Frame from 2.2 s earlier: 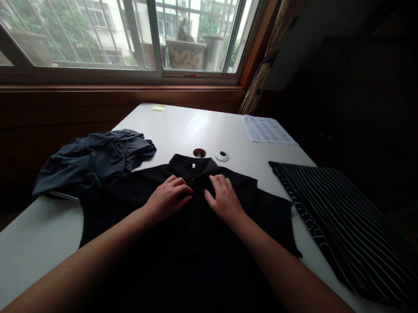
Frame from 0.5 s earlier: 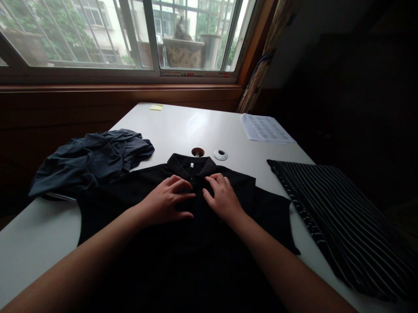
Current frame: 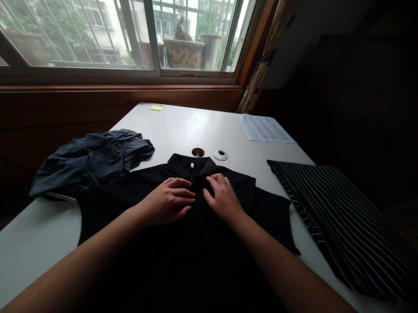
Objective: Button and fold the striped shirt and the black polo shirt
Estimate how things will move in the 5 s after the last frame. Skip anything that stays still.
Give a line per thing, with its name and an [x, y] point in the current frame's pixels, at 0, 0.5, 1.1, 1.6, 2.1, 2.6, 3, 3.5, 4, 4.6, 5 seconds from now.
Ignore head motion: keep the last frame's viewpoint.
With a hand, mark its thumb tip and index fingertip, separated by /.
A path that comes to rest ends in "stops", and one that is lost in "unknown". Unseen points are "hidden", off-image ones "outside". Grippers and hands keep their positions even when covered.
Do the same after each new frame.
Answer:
black polo shirt: [189, 239] [189, 240] [185, 245] [184, 246] [189, 240] [190, 237] [190, 233] [190, 226] stops
left hand: [190, 208]/[198, 204] [189, 216]/[197, 221] [188, 219]/[194, 223] [187, 210]/[190, 215] [181, 188]/[191, 183] [185, 181]/[192, 179] [190, 178]/[192, 179] [191, 176]/[187, 180] [194, 176]/[189, 180] [193, 177]/[197, 176] [193, 176]/[196, 175]
right hand: [206, 189]/[204, 179] [205, 189]/[204, 179] [207, 183]/[200, 174] [197, 180]/[190, 179] [198, 181]/[196, 181] [199, 180]/[195, 179] [199, 180]/[196, 179] [201, 178]/[198, 178] stops

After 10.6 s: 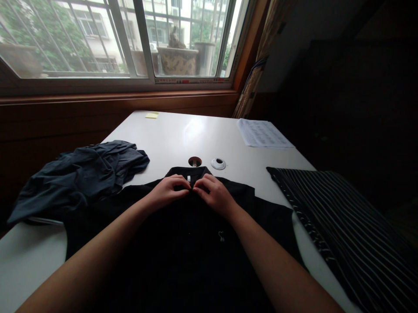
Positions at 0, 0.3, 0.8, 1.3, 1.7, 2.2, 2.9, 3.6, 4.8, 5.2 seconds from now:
left hand: [189, 192]/[191, 191] [191, 191]/[191, 191] [190, 192]/[190, 192] [191, 191]/[188, 185] [191, 191]/[187, 186] [193, 190]/[188, 187] [190, 188]/[191, 184] [188, 186]/[186, 181] [190, 187]/[189, 185] [190, 187]/[188, 185]

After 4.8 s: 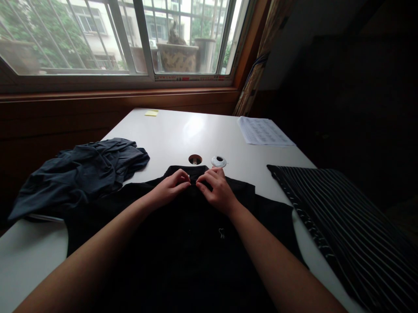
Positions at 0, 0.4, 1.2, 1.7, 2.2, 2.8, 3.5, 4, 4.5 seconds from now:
black polo shirt: [189, 249] [189, 248] [189, 247] [188, 246] [189, 246] [189, 246] [186, 248] [183, 250] [182, 254]
left hand: [191, 184]/[189, 183] [190, 185]/[188, 182] [181, 177]/[183, 178] [170, 170]/[168, 166] [167, 166]/[168, 163] [173, 173]/[177, 170] [177, 178]/[179, 172] stops
right hand: [199, 184]/[197, 185] [199, 184]/[198, 185] [213, 172]/[210, 173] [204, 178]/[202, 173] [202, 180]/[204, 184] [202, 181]/[203, 176] [203, 183]/[203, 176] [242, 192]/[240, 180] [270, 210]/[271, 205]

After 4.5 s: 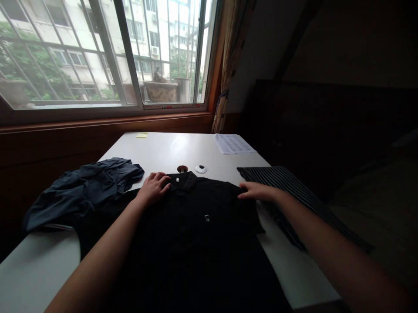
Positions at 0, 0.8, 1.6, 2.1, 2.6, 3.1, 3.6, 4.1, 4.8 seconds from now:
black polo shirt: [178, 243] [184, 241] [187, 240] [188, 241] [187, 242] [187, 236] [188, 233] [188, 233] [186, 236]
left hand: [169, 185]/[171, 179] [177, 192]/[179, 188] [174, 190]/[170, 180] [164, 196]/[160, 183] [171, 190]/[166, 180] [172, 182]/[167, 174] [172, 182]/[167, 174] [188, 194]/[192, 182] [186, 195]/[189, 182]
right hand: [239, 197]/[240, 194] [212, 193]/[209, 182] [204, 189]/[207, 178] [205, 189]/[208, 177] [198, 189]/[201, 180] [198, 181]/[203, 172] [198, 181]/[203, 172] [197, 180]/[202, 172] [213, 179]/[217, 171]

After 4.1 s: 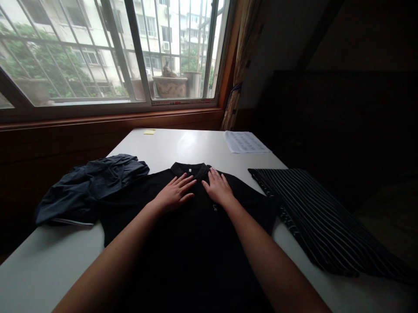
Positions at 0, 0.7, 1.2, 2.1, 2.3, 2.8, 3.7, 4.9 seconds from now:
left hand: [193, 195]/[197, 182] [191, 196]/[194, 182] [191, 196]/[194, 182] [242, 248]/[248, 226] [258, 247]/[261, 229] [234, 208]/[237, 197] [224, 176]/[227, 177] [242, 198]/[242, 185]
right hand: [203, 181]/[209, 171] [220, 180]/[225, 171] [244, 192]/[248, 186] [263, 188]/[261, 180] [261, 186]/[260, 177] [257, 181]/[257, 170] [247, 198]/[242, 189] [271, 243]/[249, 230]

